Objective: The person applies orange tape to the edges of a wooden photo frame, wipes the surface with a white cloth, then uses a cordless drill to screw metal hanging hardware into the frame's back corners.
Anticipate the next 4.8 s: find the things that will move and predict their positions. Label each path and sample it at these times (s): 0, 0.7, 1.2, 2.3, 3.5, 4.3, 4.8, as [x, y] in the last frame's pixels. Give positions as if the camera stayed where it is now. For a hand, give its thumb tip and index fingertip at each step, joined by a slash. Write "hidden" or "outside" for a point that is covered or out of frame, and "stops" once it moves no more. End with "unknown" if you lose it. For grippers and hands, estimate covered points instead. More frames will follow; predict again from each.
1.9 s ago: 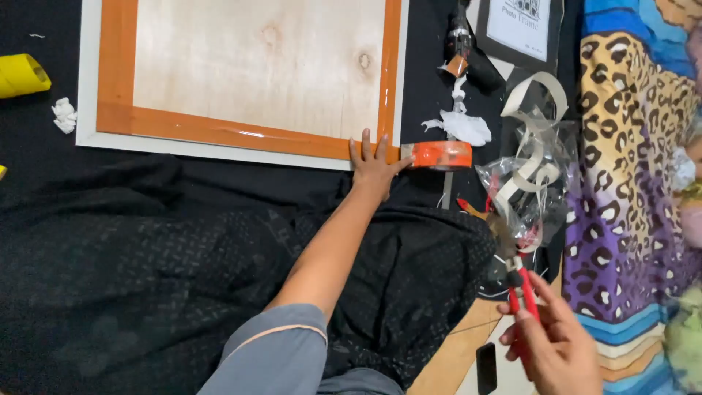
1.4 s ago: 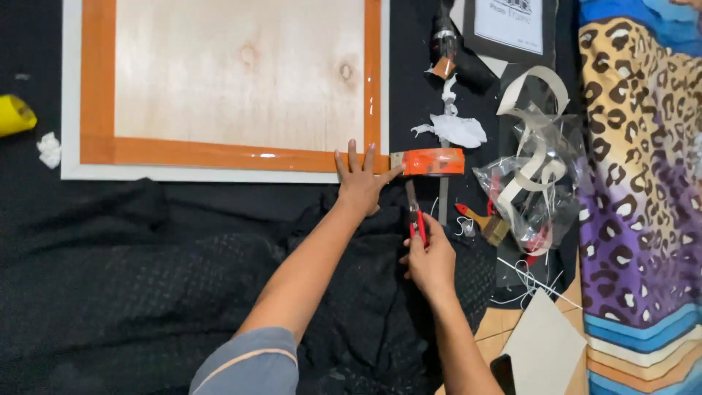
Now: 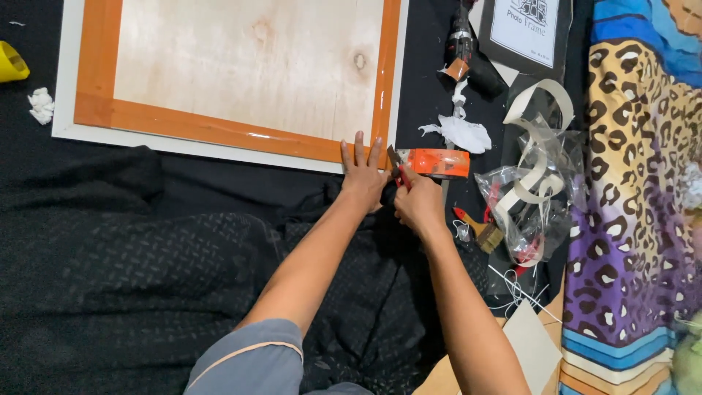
red utility knife: [399, 171] [402, 170] [398, 171] [417, 108] stops
orange tape dispenser with roll: [437, 162] [437, 162] [437, 162] [429, 165] [447, 174] stops
left hand: [374, 197]/[389, 175] [372, 200]/[386, 177] [374, 197]/[390, 172] [376, 210]/[409, 167] [292, 199]/[263, 140] stops
right hand: [403, 187]/[403, 171] [406, 187]/[402, 174] [412, 181]/[409, 172] [447, 182]/[438, 154] [309, 164]/[325, 139] [388, 145]/[394, 163] [367, 174]/[393, 168]

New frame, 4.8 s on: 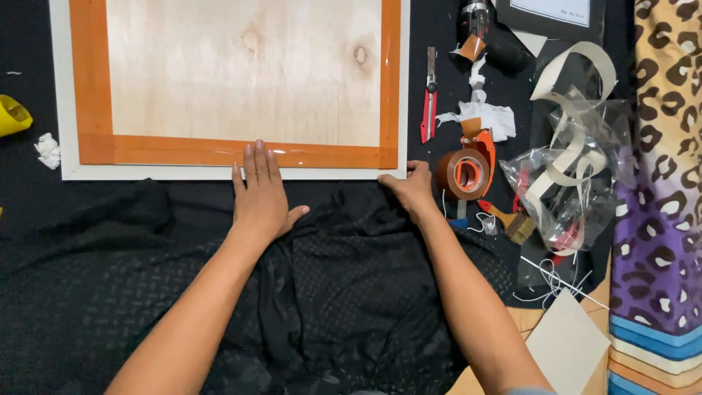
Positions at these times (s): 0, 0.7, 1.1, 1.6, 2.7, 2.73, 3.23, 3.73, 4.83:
left hand: [308, 210]/[270, 153] [307, 211]/[271, 152] [306, 212]/[271, 152] [309, 210]/[271, 154] outside outside [91, 21]/[63, 9] [169, 74]/[132, 30] unknown
right hand: [379, 178]/[407, 166] [387, 171]/[409, 168] [410, 166]/[413, 168] [386, 177]/[396, 159] [83, 167]/[93, 151] [89, 162]/[95, 141] [89, 177]/[98, 164] [428, 119]/[429, 108] [514, 173]/[518, 163]

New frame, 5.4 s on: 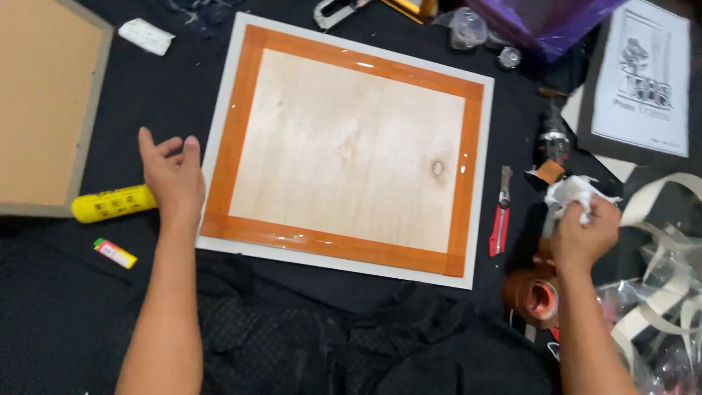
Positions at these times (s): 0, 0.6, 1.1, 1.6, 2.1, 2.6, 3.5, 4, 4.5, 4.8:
white wiping cloth: [573, 197] [214, 179] [226, 229] [224, 219] [269, 225] [262, 188] [251, 126] [251, 63] [249, 19] [259, 25]
left hand: [191, 141]/[146, 130] [122, 122]/[93, 120] [109, 106]/[89, 109] [103, 96]/[87, 104] [211, 129]/[193, 126] [221, 129]/[203, 122] [171, 104]/[180, 119] [209, 138]/[201, 127] [235, 152]/[211, 128] [233, 152]/[207, 130]
right hand: [579, 206]/[581, 204] [214, 234]/[207, 201] [225, 254]/[210, 229] [216, 240]/[207, 227] [279, 247]/[265, 232] [242, 241]/[226, 215] [235, 171]/[243, 136] [231, 105]/[252, 80] [224, 53]/[252, 34] [232, 56]/[262, 41]

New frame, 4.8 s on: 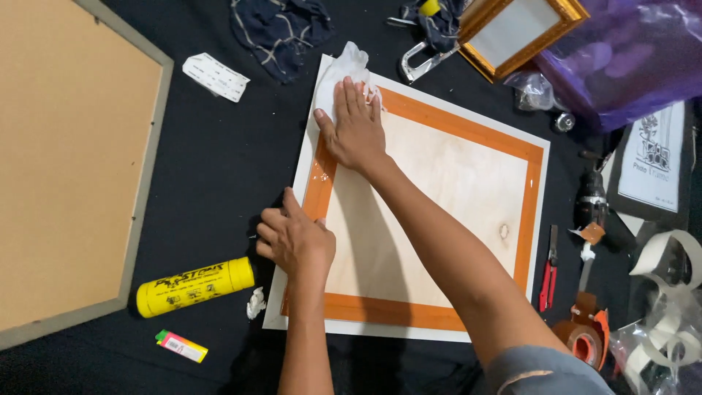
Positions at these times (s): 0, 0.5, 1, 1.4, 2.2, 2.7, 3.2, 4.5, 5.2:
white wiping cloth: [343, 77] [390, 97] [492, 135] [542, 160] [546, 148] [521, 308] [509, 333] [306, 271] [327, 170]
left hand: [317, 223]/[284, 195] [323, 223]/[288, 187] [358, 213]/[311, 186] [368, 211]/[314, 185] [367, 212]/[315, 187] [368, 218]/[315, 186] [406, 341]/[403, 259] [261, 242]/[255, 240] [283, 235]/[278, 224]
right hand: [318, 113]/[339, 90] [363, 115]/[391, 102] [462, 149]/[478, 136] [515, 171]/[530, 165] [520, 161]/[536, 150] [497, 322]/[510, 300] [473, 339]/[494, 326] [296, 322]/[301, 275] [313, 210]/[325, 178]

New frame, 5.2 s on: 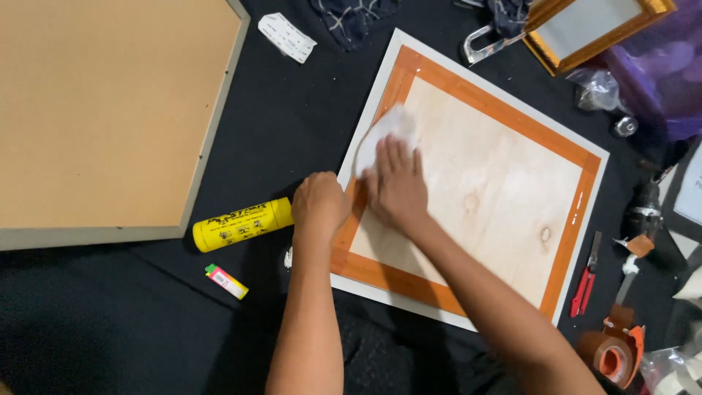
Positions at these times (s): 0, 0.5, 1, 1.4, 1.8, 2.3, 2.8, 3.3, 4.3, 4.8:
white wiping cloth: [384, 135] [392, 119] [529, 283] [574, 196] [557, 218] [508, 295] [502, 298] [339, 232] [526, 113] [573, 220]
left hand: [338, 189]/[331, 181] [347, 188]/[322, 173] [391, 178]/[343, 152] [405, 184]/[347, 155] [406, 176]/[343, 159] [407, 264]/[385, 216] [358, 251]/[333, 206] [315, 203]/[268, 168] [399, 197]/[371, 159] [408, 196]/[372, 159]
right hand: [365, 172]/[379, 143] [379, 152]/[385, 128] [507, 298]/[529, 284] [568, 209]/[578, 197] [553, 234]/[563, 217] [486, 327]/[510, 306] [484, 330]/[507, 311] [328, 297]/[334, 256] [502, 128]/[519, 117] [555, 234]/[565, 223]

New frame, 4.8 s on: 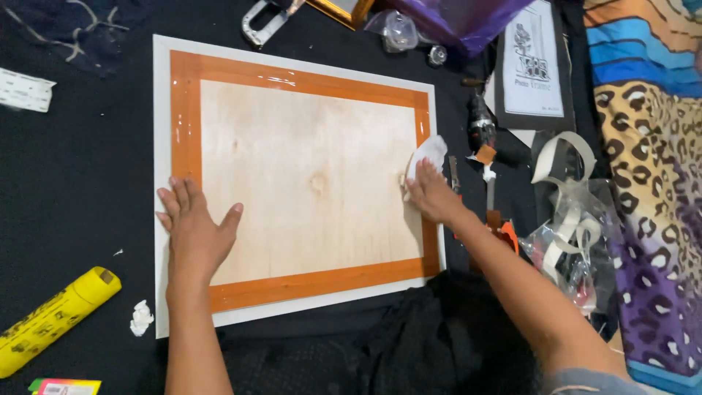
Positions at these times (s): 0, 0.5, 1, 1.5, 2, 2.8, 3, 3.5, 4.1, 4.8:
white wiping cloth: [427, 158] [432, 250] [438, 232] [481, 199] [505, 196] stops
left hand: [237, 208]/[188, 183] [269, 221]/[222, 186] [314, 279]/[280, 235] [306, 274]/[264, 232] [336, 286]/[289, 241] [430, 350]/[412, 343] [428, 366]/[423, 353] [440, 358]/[431, 353] [405, 360]/[395, 354] [426, 364]/[413, 355]
right hand: [406, 180]/[418, 165] [431, 276]/[426, 263] [457, 249]/[456, 251] [507, 207]/[509, 204] [468, 228]/[476, 214] [413, 296]/[421, 282] [419, 301]/[428, 288] [456, 339]/[458, 331] [464, 338]/[460, 320] [440, 333]/[432, 316]

